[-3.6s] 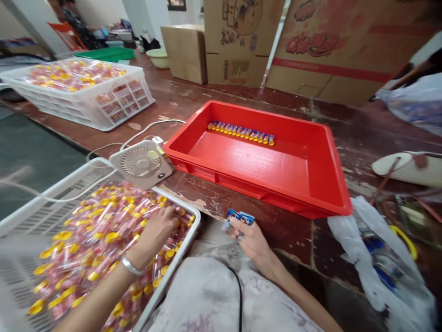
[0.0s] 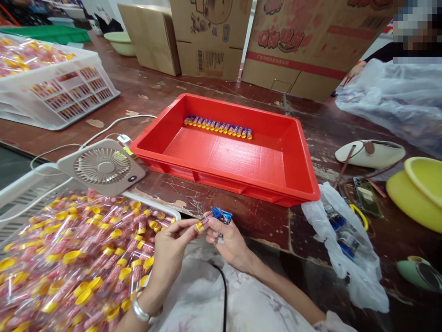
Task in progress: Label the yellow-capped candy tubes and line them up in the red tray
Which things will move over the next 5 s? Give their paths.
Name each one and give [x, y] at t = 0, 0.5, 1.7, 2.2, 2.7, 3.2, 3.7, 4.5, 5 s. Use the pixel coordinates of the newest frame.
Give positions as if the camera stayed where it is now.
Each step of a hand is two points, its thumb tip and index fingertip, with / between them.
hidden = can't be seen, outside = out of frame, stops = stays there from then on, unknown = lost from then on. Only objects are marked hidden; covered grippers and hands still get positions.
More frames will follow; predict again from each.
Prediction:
stack of blue label sleeves: [224, 218] [225, 218] hidden hidden [226, 213] [217, 222] [219, 220] [235, 210] [229, 215]
yellow-capped candy tube: [205, 221] [206, 222] [253, 131] [254, 135] stops
yellow-capped candy tube: hidden hidden hidden hidden hidden hidden [102, 231] [204, 233] [204, 229]
left hand: [201, 225]/[199, 221] [200, 225]/[199, 220] [258, 133]/[254, 129] [255, 133]/[247, 137] [219, 225]/[214, 226] [194, 238]/[192, 244] [110, 240]/[110, 242] [206, 238]/[203, 227] [208, 237]/[200, 224]

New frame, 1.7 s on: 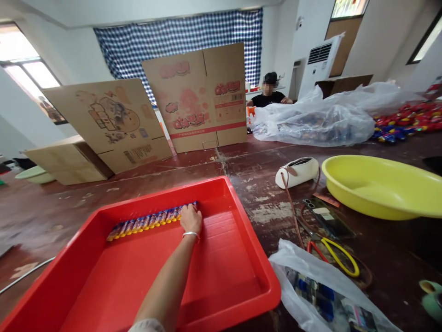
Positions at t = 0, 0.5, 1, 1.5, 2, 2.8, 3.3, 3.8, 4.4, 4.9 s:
left hand: [199, 208]/[194, 205] [154, 264]/[149, 270] outside outside unknown

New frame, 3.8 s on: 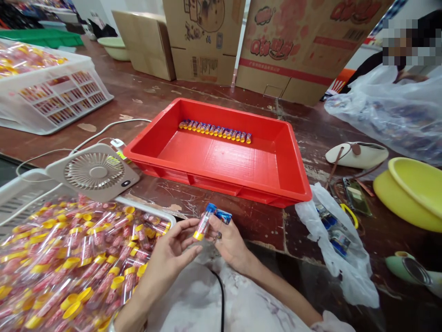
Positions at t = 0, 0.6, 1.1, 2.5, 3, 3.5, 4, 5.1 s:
stack of blue label sleeves: [223, 218] [222, 221] [220, 222] [239, 207] [244, 207] [249, 206] [227, 214] [210, 223]
yellow-capped candy tube: [203, 225] [199, 226] [199, 224] [246, 148] [253, 133] [253, 139] stops
left hand: [204, 245]/[200, 222] [195, 230]/[193, 225] [195, 230]/[193, 224] [250, 151]/[239, 153] [260, 134]/[255, 130] [265, 129]/[258, 132] [223, 227]/[216, 224] [196, 232]/[194, 244]
right hand: [210, 217]/[207, 221] [207, 224]/[205, 224] [203, 224]/[201, 227] [231, 207]/[222, 207] unknown

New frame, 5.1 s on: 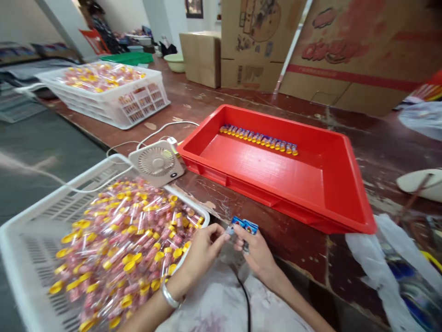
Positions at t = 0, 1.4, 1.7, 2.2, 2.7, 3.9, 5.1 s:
stack of blue label sleeves: [244, 228] [264, 224] [260, 225] [258, 228] [255, 230] [254, 225] hidden
yellow-capped candy tube: hidden [225, 237] [228, 237] [236, 229] [235, 227] [233, 224] [306, 147]
left hand: [230, 234]/[226, 244] [230, 245]/[230, 238] [232, 245]/[230, 233] [236, 242]/[237, 225] [237, 232]/[235, 225] [233, 228]/[229, 225] [314, 145]/[308, 147]
right hand: [233, 227]/[237, 231] [253, 217]/[254, 227] [247, 222]/[247, 229] [240, 228]/[236, 224] [238, 231]/[233, 223] [241, 222]/[236, 219] unknown

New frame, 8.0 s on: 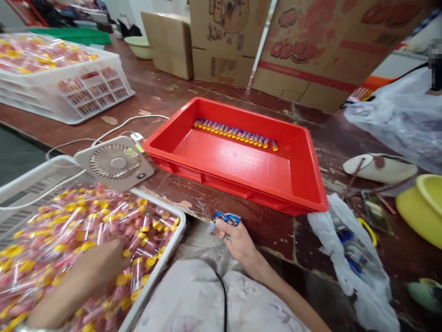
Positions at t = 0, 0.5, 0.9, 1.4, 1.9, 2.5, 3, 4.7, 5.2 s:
stack of blue label sleeves: [227, 219] [242, 214] [243, 214] [237, 218] [239, 220] [233, 223] [235, 221] hidden hidden
yellow-capped candy tube: [127, 253] [204, 233] [208, 231] [213, 230] [216, 223] [216, 219] [219, 219] [295, 140] [280, 143]
left hand: [133, 253]/[129, 256] [208, 241]/[207, 228] [214, 239]/[212, 226] [217, 238]/[212, 223] [214, 230]/[215, 219] [213, 224]/[209, 223] [208, 229]/[210, 222] [299, 143]/[292, 146] [288, 142]/[282, 138]
right hand: [216, 221]/[222, 226] [232, 209]/[234, 217] [234, 210]/[234, 218] [221, 221]/[218, 223] [223, 220]/[218, 218] [216, 224]/[213, 223] [222, 220]/[222, 223] unknown

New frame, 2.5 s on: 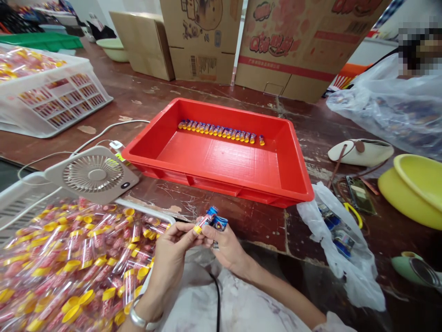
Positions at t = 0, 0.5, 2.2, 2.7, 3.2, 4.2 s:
stack of blue label sleeves: [220, 224] [222, 222] hidden hidden [257, 205] [216, 218]
yellow-capped candy tube: [204, 222] [206, 222] [277, 134] [266, 138] stops
left hand: [199, 228]/[196, 227] [194, 234]/[196, 226] [281, 136]/[274, 140] [273, 136]/[267, 132] [279, 128]/[272, 131] [211, 227]/[208, 235]
right hand: [202, 228]/[200, 227] [208, 223]/[209, 226] unknown

